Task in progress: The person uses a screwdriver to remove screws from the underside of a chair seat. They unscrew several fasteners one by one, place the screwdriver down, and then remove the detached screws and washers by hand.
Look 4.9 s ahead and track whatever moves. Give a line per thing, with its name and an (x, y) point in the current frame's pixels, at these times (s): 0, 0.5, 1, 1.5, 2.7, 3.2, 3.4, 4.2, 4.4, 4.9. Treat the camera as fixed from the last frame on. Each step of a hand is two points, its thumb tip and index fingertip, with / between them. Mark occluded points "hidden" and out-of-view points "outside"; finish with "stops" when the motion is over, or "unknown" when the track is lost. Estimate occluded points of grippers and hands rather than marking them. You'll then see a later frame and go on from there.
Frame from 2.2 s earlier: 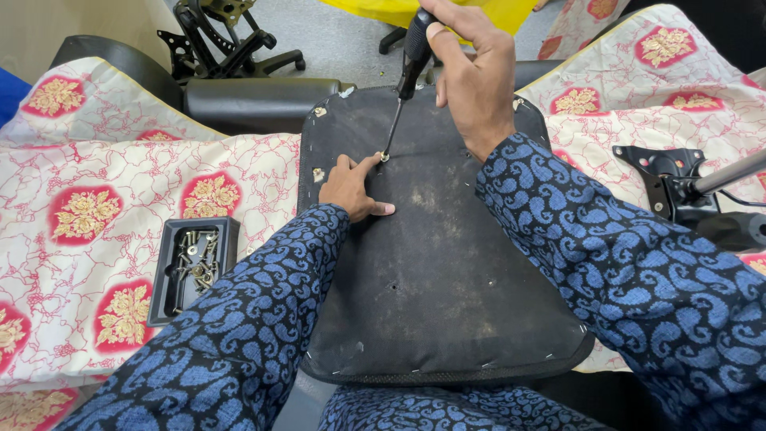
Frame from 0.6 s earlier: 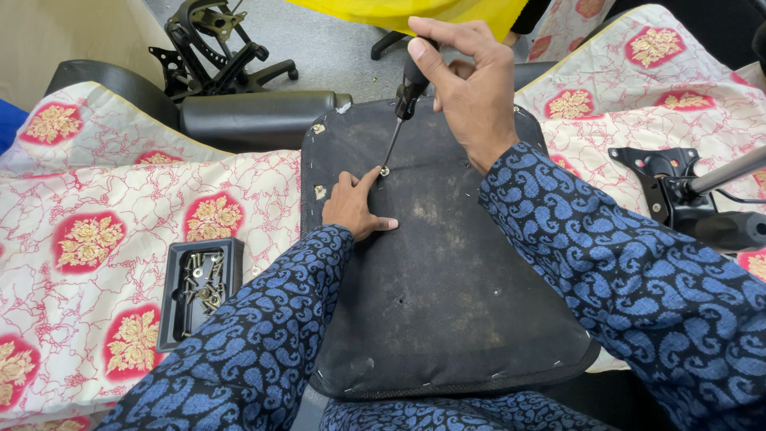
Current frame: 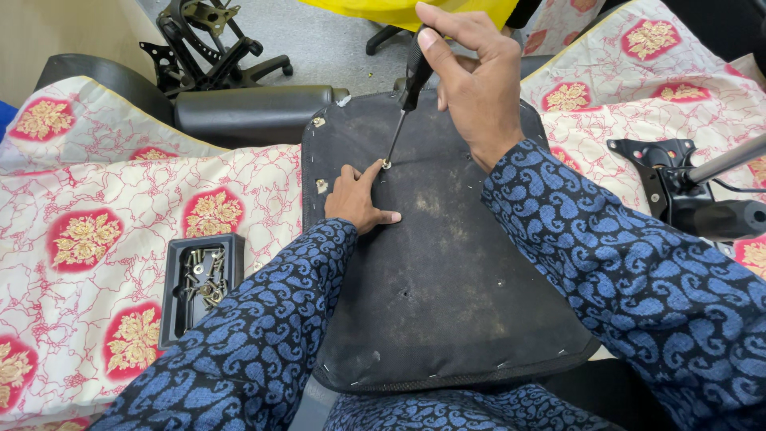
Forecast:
right hand: (425, 37)/(418, 10) (422, 41)/(413, 13) (426, 40)/(416, 15) (428, 37)/(419, 12) (409, 27)/(408, 5) (418, 31)/(416, 8) (422, 39)/(415, 9) (415, 41)/(415, 19) (427, 47)/(422, 21) (442, 63)/(437, 31)

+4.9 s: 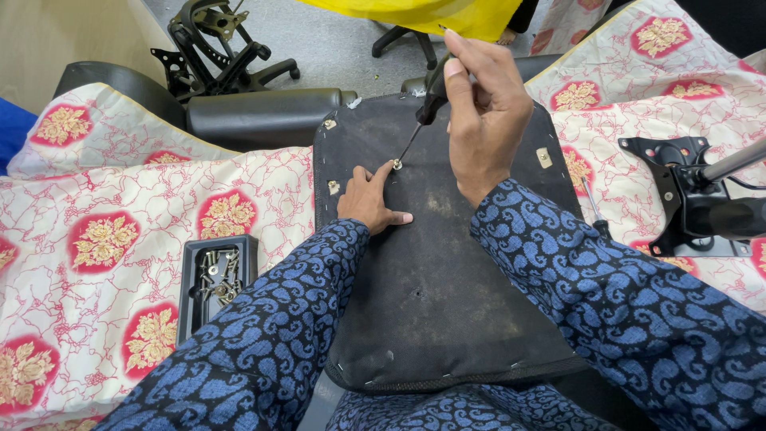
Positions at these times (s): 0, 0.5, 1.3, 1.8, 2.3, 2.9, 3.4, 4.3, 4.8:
right hand: (452, 67)/(448, 36) (447, 75)/(456, 39) (447, 70)/(451, 37) (447, 71)/(453, 44) (449, 67)/(454, 40) (460, 74)/(463, 43) (461, 77)/(464, 43) (447, 77)/(452, 49) (443, 77)/(450, 52)

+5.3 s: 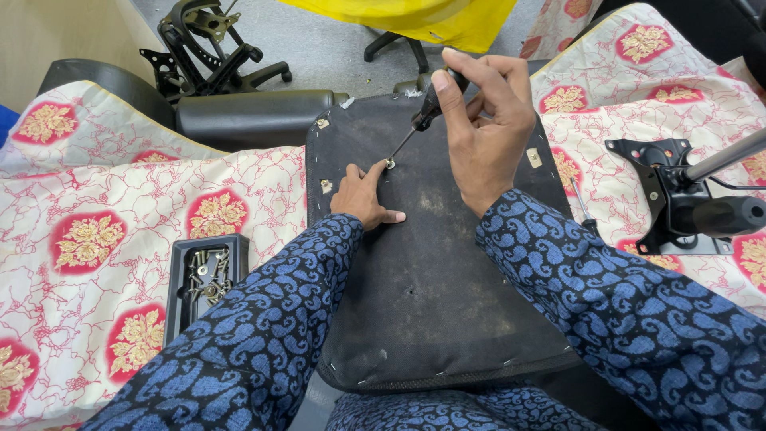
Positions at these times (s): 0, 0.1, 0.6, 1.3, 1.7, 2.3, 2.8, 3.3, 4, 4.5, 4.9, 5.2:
black-handled flathead screwdriver: (421, 121) (422, 119) (420, 117) (416, 121) (415, 119) (420, 119) (418, 114) (419, 113) (417, 110) (444, 109) (475, 138) (457, 185)
right hand: (441, 75)/(449, 52) (447, 78)/(453, 50) (448, 80)/(451, 48) (440, 86)/(445, 62) (441, 87)/(442, 62) (442, 82)/(448, 53) (432, 72)/(437, 40) (441, 73)/(448, 29) (427, 65)/(435, 26) (494, 61)/(501, 28) (510, 152)/(518, 138) (471, 231)/(479, 226)

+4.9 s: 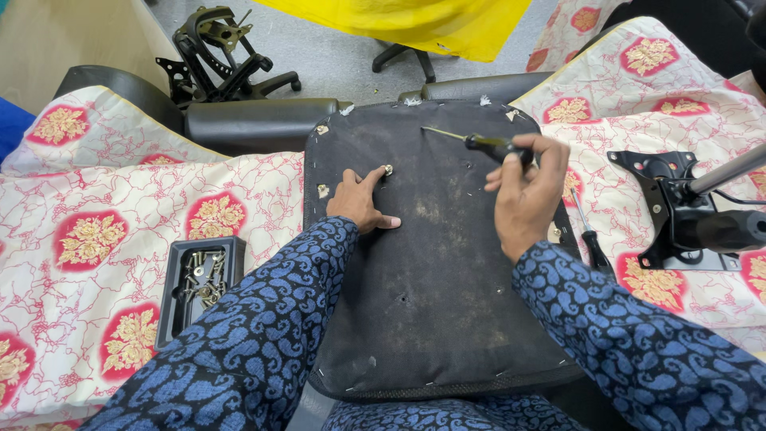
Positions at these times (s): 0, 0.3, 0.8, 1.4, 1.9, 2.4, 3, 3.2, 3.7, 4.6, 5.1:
black-handled flathead screwdriver: (474, 142) (456, 189) (446, 173) (442, 161) stops
small metal screw: (388, 169) (388, 169) (388, 169) (388, 169) (389, 169) (389, 170) (398, 177) (401, 179) (409, 185) hidden hidden
left hand: (399, 227)/(382, 170) (400, 227)/(383, 169) (400, 227)/(383, 169) (401, 227)/(381, 167) (400, 228)/(372, 161) (401, 228)/(372, 161) (402, 228)/(373, 160) (400, 213)/(366, 159) (405, 184)/(408, 186) (311, 186)/(305, 194) (202, 255)/(195, 270)
right hand: (508, 157)/(516, 143) (470, 235)/(478, 230) (437, 193)/(441, 186) (400, 180)/(408, 153) (389, 180)/(390, 160) (392, 172)/(391, 167) (404, 183)/(405, 177) (406, 187)/(409, 180) (411, 191)/(427, 182) (412, 220)/(414, 204) (409, 222)/(410, 212)

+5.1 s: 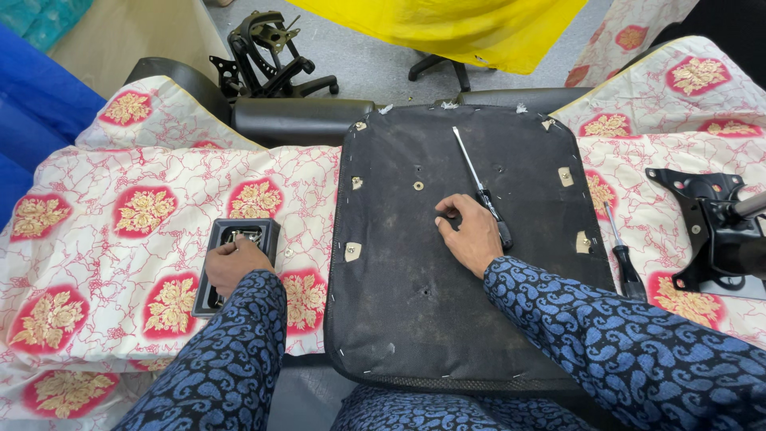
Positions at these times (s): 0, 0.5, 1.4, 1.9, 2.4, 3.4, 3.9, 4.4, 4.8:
black-handled flathead screwdriver: (482, 194) (482, 194) (482, 194) (482, 194) (482, 194) (501, 189) (548, 187) (649, 235) (642, 236)
left hand: (242, 237)/(235, 250) (345, 191)/(338, 187) (421, 188)/(423, 171) (419, 194)/(422, 182) (379, 166)/(375, 167) (285, 205)/(283, 205) (431, 228)/(413, 184) stops
right hand: (440, 222)/(441, 212) (445, 220)/(446, 211) (456, 212)/(457, 204) (455, 213)/(456, 205) (453, 216)/(453, 209) (498, 221)/(515, 198) (552, 215)/(570, 204) (644, 260)/(665, 257) (618, 255)/(638, 255)

